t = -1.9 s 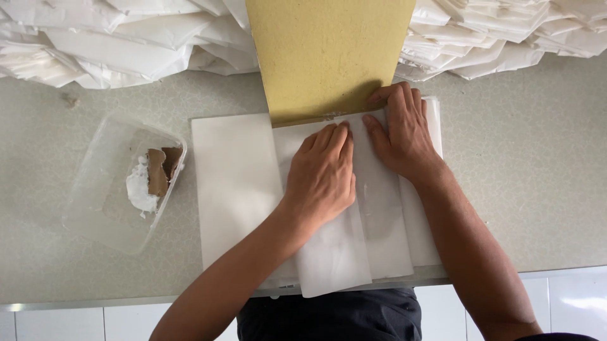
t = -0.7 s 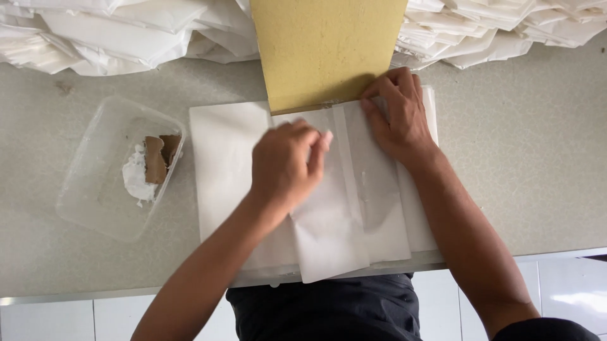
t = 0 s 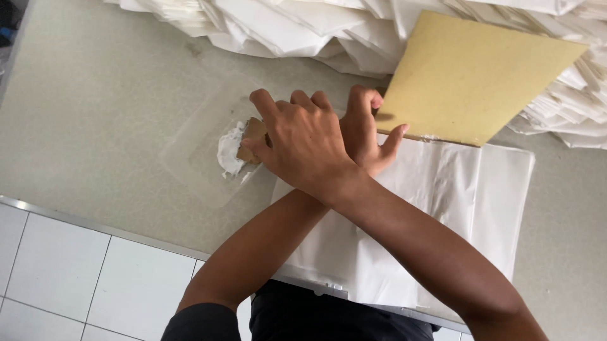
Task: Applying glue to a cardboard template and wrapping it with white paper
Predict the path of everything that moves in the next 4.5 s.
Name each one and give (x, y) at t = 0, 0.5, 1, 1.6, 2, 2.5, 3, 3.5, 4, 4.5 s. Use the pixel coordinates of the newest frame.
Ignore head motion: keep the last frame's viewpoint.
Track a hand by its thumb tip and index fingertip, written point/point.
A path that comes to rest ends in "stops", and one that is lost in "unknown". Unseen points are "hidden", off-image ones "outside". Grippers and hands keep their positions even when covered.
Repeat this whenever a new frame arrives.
brown cardboard glue spreader: (250, 144) (259, 125) (447, 133) (449, 184) (438, 191) (433, 206) (449, 195) (437, 197) (421, 208) (255, 152)
clear plastic glue tub: (220, 142) (239, 146) (244, 141) stops
left hand: (404, 125)/(377, 105) (404, 128)/(376, 92) (400, 132)/(379, 99) (397, 137)/(376, 92) (397, 138)/(375, 92) (400, 136)/(376, 95) (402, 136)/(378, 96) (401, 136)/(378, 97) (402, 135)/(381, 97) (356, 150)/(389, 127)
right hand: (260, 134)/(267, 107) (283, 119)/(271, 98) (472, 167)/(489, 125) (463, 204)/(491, 172) (453, 209)/(481, 187) (447, 223)/(478, 206) (461, 212)/(498, 199) (451, 214)/(484, 201) (440, 225)/(461, 189) (277, 167)/(282, 131)

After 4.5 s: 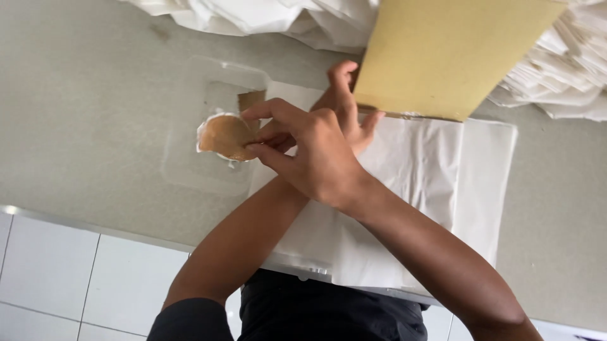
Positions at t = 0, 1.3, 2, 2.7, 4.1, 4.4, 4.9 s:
brown cardboard glue spreader: (228, 136) (256, 110) stops
left hand: (339, 133)/(372, 108) (377, 118)/(357, 82) (372, 136)/(371, 122) (354, 228)/(355, 195) (348, 183)/(342, 182) (346, 137)/(339, 138) (345, 156)/(336, 155)
right hand: (250, 150)/(252, 112) (391, 65)/(396, 91) (461, 103)/(503, 99) (460, 106)/(497, 104) (453, 106)/(497, 98) stops

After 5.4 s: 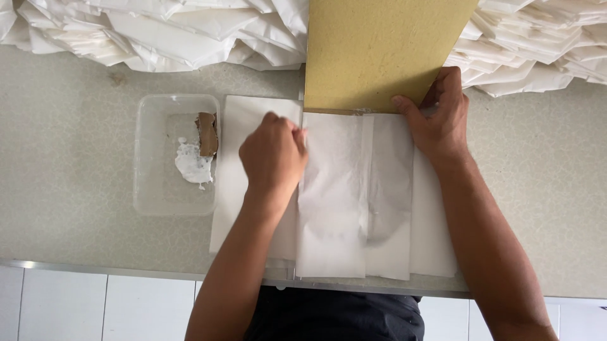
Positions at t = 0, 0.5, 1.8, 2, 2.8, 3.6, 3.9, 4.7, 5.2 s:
yellow folding cardboard template: (377, 55) (379, 55) (354, 63) (353, 63) (356, 65) (356, 65) (356, 67) (343, 158) (320, 154)
folded white paper sheet: (357, 194) (359, 194) (351, 203) (350, 203) (351, 204) (352, 204) (352, 205) (334, 259) (349, 260)
left hand: (302, 135)/(293, 136) (301, 195)/(293, 201) (324, 111)/(299, 107) (324, 110)/(301, 104) (325, 109)/(303, 104) (323, 109)/(305, 104) (325, 108)/(301, 103) (317, 95)/(314, 100) (211, 77)/(271, 69)
right hand: (393, 100)/(429, 85) (399, 100)/(434, 87) (403, 127)/(411, 128) (400, 123)/(407, 129) (400, 121)/(408, 128) (403, 162)/(409, 172) (402, 124)/(408, 131) (382, 120)/(403, 105) (359, 108)/(363, 92)

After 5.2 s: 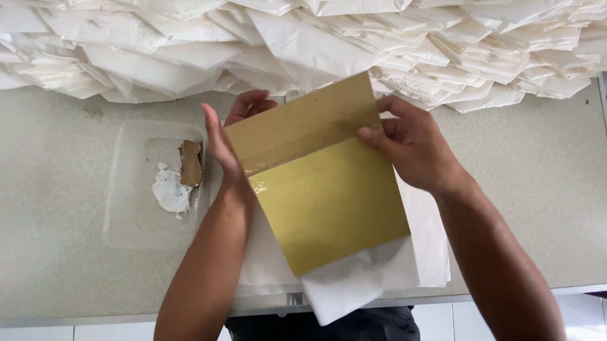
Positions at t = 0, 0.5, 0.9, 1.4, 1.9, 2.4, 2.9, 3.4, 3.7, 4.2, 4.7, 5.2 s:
yellow folding cardboard template: (318, 178) (310, 172) (349, 208) (346, 231) (356, 235) (356, 229) (349, 244) stops
folded white paper sheet: (353, 279) (444, 169) (404, 118) (379, 132) (376, 136) (347, 120) (345, 137) (359, 134) (361, 133) stops
left hand: (204, 108)/(263, 97) (228, 159)/(281, 127) (286, 111)/(311, 131) (311, 150)/(298, 161) (317, 156)/(305, 160) (305, 134)/(268, 157) (287, 106)/(288, 102) (335, 154)/(335, 148) (343, 156)/(336, 136) (344, 155)/(350, 140) (341, 157)/(350, 139) (356, 181)/(361, 167)
right hand: (354, 133)/(355, 117) (285, 94)/(292, 102) (257, 244)/(276, 221) (270, 274)/(275, 256) (279, 274)/(293, 258) (288, 263)/(285, 248) (287, 277)/(283, 264) (305, 241)/(324, 233) (342, 187)/(357, 192) (347, 175)/(357, 147) (389, 138)/(396, 99) (388, 128)/(390, 113)

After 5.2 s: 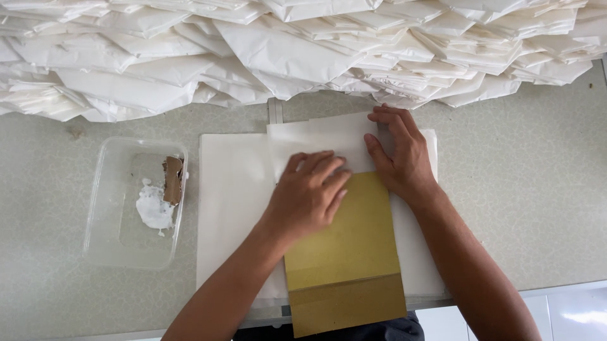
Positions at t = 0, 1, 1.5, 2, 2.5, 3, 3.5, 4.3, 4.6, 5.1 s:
folded white paper sheet: (334, 140) (313, 146) (318, 142) (316, 146) (299, 162) (275, 168) (273, 166) (260, 182) stops
brown cardboard glue spreader: (173, 180) (173, 180) (173, 180) (173, 180) (173, 180) (167, 185) (215, 179) (340, 131) stops
left hand: (342, 189)/(347, 174) (347, 194)/(345, 188) (326, 172)/(328, 168) (307, 160)/(320, 141) (312, 172)/(313, 157) (307, 164)/(311, 157) (311, 159)/(306, 147) (313, 166)/(318, 152) stops
right hand: (370, 134)/(372, 117) (341, 134)/(343, 128) (340, 127)/(338, 115) (344, 142)/(346, 144) (202, 209)/(186, 211) (171, 195)/(167, 193) (207, 166)/(190, 163) (328, 119)/(330, 114) (325, 120)/(333, 113) (321, 123)/(332, 114)

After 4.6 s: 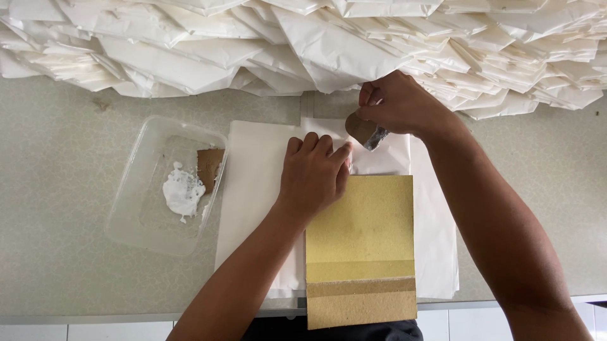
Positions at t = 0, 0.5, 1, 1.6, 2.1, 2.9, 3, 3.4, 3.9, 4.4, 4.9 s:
brown cardboard glue spreader: (365, 130) (363, 132) (361, 132) (365, 132) (374, 134) (324, 159) (267, 184) (196, 210) (201, 206) stops
left hand: (342, 161)/(348, 148) (342, 160)/(348, 148) (342, 159)/(348, 148) (341, 157)/(340, 158) (342, 160)/(347, 149) (331, 157)/(318, 150) (308, 139)/(320, 119) (343, 161)/(347, 131) (345, 163)/(348, 129) (345, 162)/(347, 128) (367, 156)/(344, 163)
right hand: (358, 117)/(364, 112) (352, 120)/(363, 113) (351, 119)/(367, 111) (366, 118)/(377, 114) (373, 119)/(379, 111) (329, 147)/(316, 137) (276, 172)/(264, 169) (192, 207)/(204, 207) (348, 152)/(359, 164) (422, 112)/(397, 133) (419, 113)/(396, 133)

